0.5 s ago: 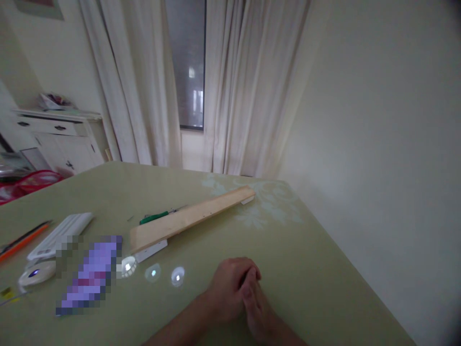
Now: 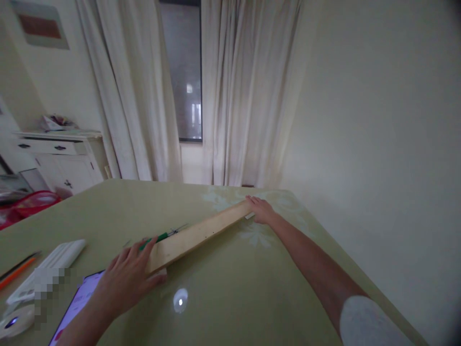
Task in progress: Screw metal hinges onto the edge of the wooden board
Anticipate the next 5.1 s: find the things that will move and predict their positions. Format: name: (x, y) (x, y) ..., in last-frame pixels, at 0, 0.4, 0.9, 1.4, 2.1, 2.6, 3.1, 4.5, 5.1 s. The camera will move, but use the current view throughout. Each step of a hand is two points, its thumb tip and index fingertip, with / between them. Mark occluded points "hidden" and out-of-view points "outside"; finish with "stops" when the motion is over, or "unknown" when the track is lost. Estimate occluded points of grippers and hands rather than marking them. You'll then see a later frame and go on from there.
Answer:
long wooden board: (202, 234) (204, 233) (218, 257) (275, 270) (266, 260) stops
green-handled screwdriver: (163, 236) (163, 236) (163, 236) (163, 236) (163, 236) (164, 234) (173, 222) (251, 236) (254, 237)
left hand: (161, 270)/(155, 240) (151, 276)/(158, 241) (154, 315)/(165, 277) (209, 290)/(220, 255) (203, 278)/(210, 238) (166, 239)/(164, 238) (184, 211)/(183, 210) (165, 244)/(162, 245) (261, 245)/(255, 245)
right hand: (244, 213)/(243, 204) (244, 211)/(242, 204) (267, 231)/(265, 224) (360, 292)/(328, 259) (336, 284)/(313, 243) outside/(286, 323) (297, 342)/(284, 307) (254, 231)/(256, 225) (258, 247)/(257, 247)

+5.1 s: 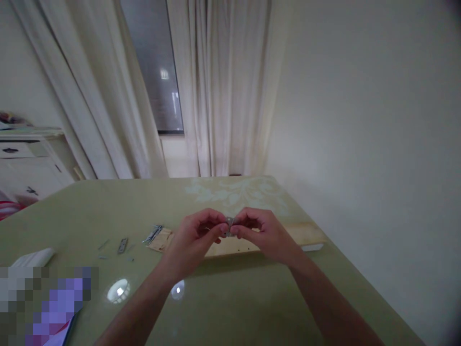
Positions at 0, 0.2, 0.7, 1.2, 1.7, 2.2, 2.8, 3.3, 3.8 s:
small metal hinge: (229, 227) (244, 232) (246, 272) (241, 272) (241, 264) (244, 255) stops
left hand: (232, 227)/(228, 228) (247, 239)/(243, 237) (235, 275)/(242, 278) (230, 282)/(238, 280) (234, 269)/(229, 260) (235, 269)/(235, 252) (234, 275)/(241, 252) stops
right hand: (228, 229)/(230, 230) (246, 239)/(247, 240) (248, 269)/(244, 267) (246, 263)/(244, 276) (245, 256)/(245, 265) (249, 246)/(248, 254) (247, 245)/(247, 249) (250, 255)/(245, 249) (251, 255)/(245, 249)

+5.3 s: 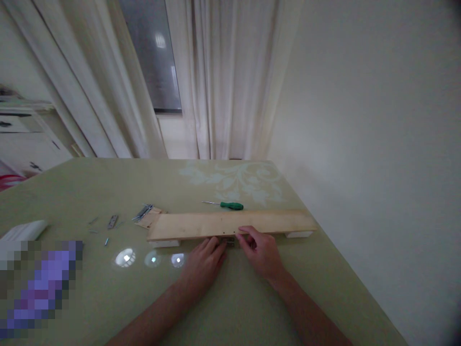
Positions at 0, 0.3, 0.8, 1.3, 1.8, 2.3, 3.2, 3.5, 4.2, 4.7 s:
small metal hinge: (230, 243) (227, 252) (225, 258) (224, 249) (231, 235) (229, 235) stops
left hand: (220, 251)/(225, 245) (221, 256)/(223, 258) (216, 255)/(221, 260) (222, 249)/(223, 249) (225, 243)/(225, 235) (219, 239)/(224, 236) (222, 238)/(223, 233) (220, 237)/(223, 233) (220, 238)/(223, 234) (193, 215)/(196, 213)
right hand: (238, 234)/(237, 230) (244, 230)/(240, 228) (232, 242)/(231, 241) (227, 251)/(226, 242) (235, 231)/(237, 235) (232, 239)/(230, 237) (236, 237)/(235, 234) (236, 236)/(233, 235) (236, 236)/(235, 235) (237, 236)/(239, 230)

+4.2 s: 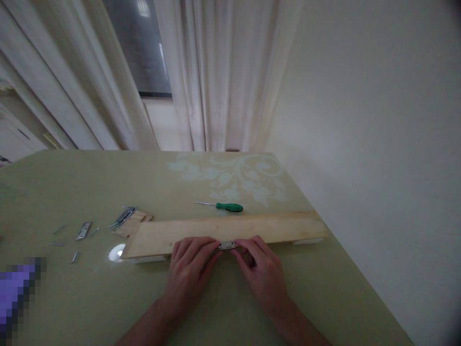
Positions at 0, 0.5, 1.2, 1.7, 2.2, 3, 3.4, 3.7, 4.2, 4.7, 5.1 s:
green-handled screwdriver: (222, 206) (222, 206) (221, 205) (234, 182) (309, 187) (256, 280) (258, 253) (259, 249) (257, 253) (262, 275) (261, 276)
small metal hinge: (227, 245) (226, 247) (226, 247) (226, 247) (226, 247) (228, 266) (224, 250) (225, 250) (224, 253) (223, 253) (221, 263)
left hand: (216, 251)/(220, 245) (181, 225)/(186, 222) (112, 224)/(118, 224) (120, 210)/(119, 212) (218, 273)/(235, 283) (212, 278)/(223, 268) (210, 265)/(218, 251) (215, 267)/(222, 250) (211, 265)/(220, 253) (205, 267)/(222, 260) (202, 263)/(213, 263)
right hand: (236, 248)/(233, 245) (237, 250)/(239, 241) (223, 206)/(226, 201) (236, 186)/(238, 184) (311, 162)/(324, 137) (236, 276)/(234, 270) (235, 247)/(233, 248) (234, 250)/(236, 252) (235, 251)/(232, 250) (234, 274)/(226, 260) (238, 274)/(232, 269)

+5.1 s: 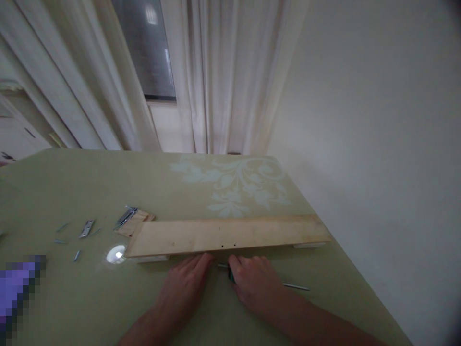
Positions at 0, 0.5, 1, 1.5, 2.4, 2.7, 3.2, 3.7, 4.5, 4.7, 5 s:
green-handled screwdriver: (263, 280) (264, 283) (266, 272) (262, 264) (259, 257) (258, 258) (259, 258) (260, 258) (238, 207) (233, 208) (233, 211)
small metal hinge: (223, 265) (224, 263) (227, 251) (226, 250) (225, 247) (225, 246) (226, 247) (226, 247) (230, 247) stops
small metal screw: hidden hidden hidden hidden (218, 224) (222, 240) (222, 243) stops
left hand: (203, 265)/(215, 265) (216, 269)/(217, 270) (209, 265)/(218, 255) (211, 265)/(222, 250) (225, 228)/(228, 228) (225, 240)/(226, 240) (226, 243)/(224, 242) (225, 249)/(223, 248) stops
right hand: (239, 277)/(233, 272) (237, 269)/(231, 277) (240, 257)/(234, 262) (237, 253)/(233, 255) (233, 252)/(232, 250) (234, 253)/(231, 248) (234, 253)/(231, 249) (231, 253)/(230, 249) (229, 176)/(233, 199) (221, 180)/(227, 200) (222, 184)/(229, 201)

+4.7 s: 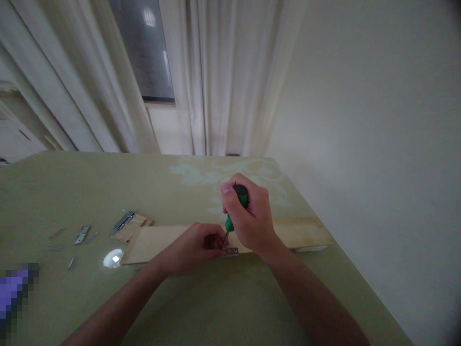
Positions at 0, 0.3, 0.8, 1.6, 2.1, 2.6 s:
green-handled screwdriver: (233, 213) (233, 216) (235, 220) (228, 218) (228, 223) (230, 224)
right hand: (221, 184)/(227, 204) (222, 188)/(229, 206) (222, 193)/(227, 210) (212, 221)/(211, 215) (228, 221)/(207, 192) (224, 227)/(215, 198)

